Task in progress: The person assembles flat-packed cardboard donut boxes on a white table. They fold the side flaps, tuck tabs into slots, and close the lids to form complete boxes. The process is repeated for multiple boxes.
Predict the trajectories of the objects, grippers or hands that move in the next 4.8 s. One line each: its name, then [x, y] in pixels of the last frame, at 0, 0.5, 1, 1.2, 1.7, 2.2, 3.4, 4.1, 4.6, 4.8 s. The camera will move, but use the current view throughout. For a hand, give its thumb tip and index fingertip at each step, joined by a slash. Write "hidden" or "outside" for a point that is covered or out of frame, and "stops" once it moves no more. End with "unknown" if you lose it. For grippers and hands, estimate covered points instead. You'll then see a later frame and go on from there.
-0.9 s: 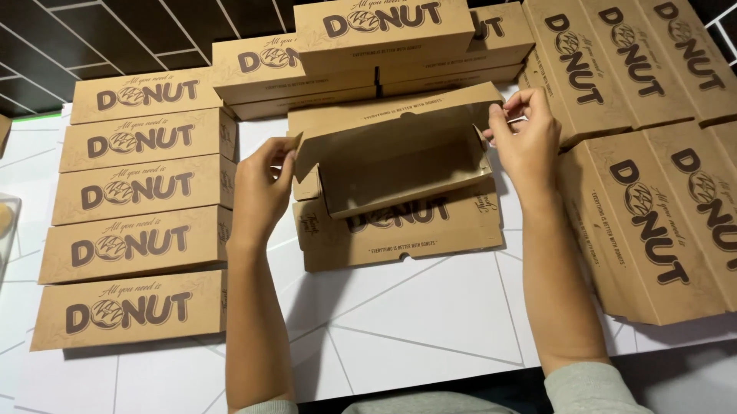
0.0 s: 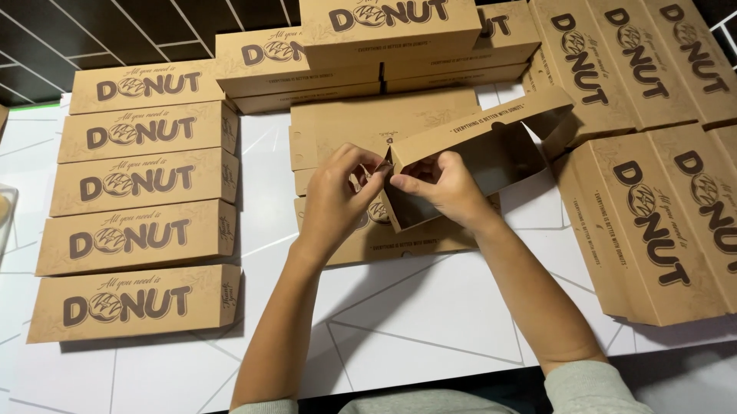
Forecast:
brown cardboard donut box: [474, 159] [476, 158] [475, 157] [478, 157] [476, 156] [370, 169] [386, 165] [395, 177] [389, 186] [385, 189]
left hand: [384, 173]/[381, 168] [388, 175]/[382, 171] [388, 175]/[382, 172] [394, 176]/[386, 172] [395, 177]/[382, 166] [273, 150]/[265, 126] [283, 162]/[290, 136] [308, 181]/[314, 132] [367, 171]/[348, 152] [378, 171]/[365, 145]
right hand: [391, 181]/[399, 168] [390, 183]/[396, 165] [400, 175]/[398, 159] [403, 171]/[403, 157] [401, 171]/[402, 154] [414, 189]/[397, 148] [491, 149]/[463, 114] [462, 183]/[449, 125] [420, 178]/[427, 142] [394, 178]/[396, 150]

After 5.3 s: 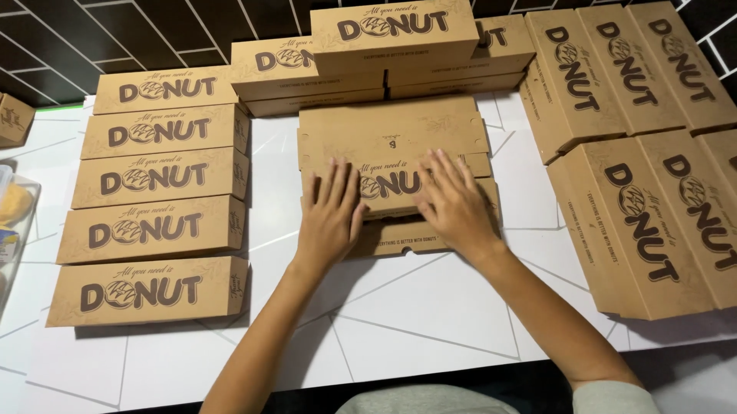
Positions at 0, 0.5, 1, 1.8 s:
brown cardboard donut box: [388, 187] [384, 187] [390, 196] [182, 116]
left hand: [367, 205]/[356, 170] [331, 204]/[320, 177] [309, 202]/[297, 172] [158, 147]/[174, 145]
right hand: [410, 198]/[413, 167] [428, 202]/[431, 168] [468, 187]/[471, 154] [474, 180]/[463, 164]

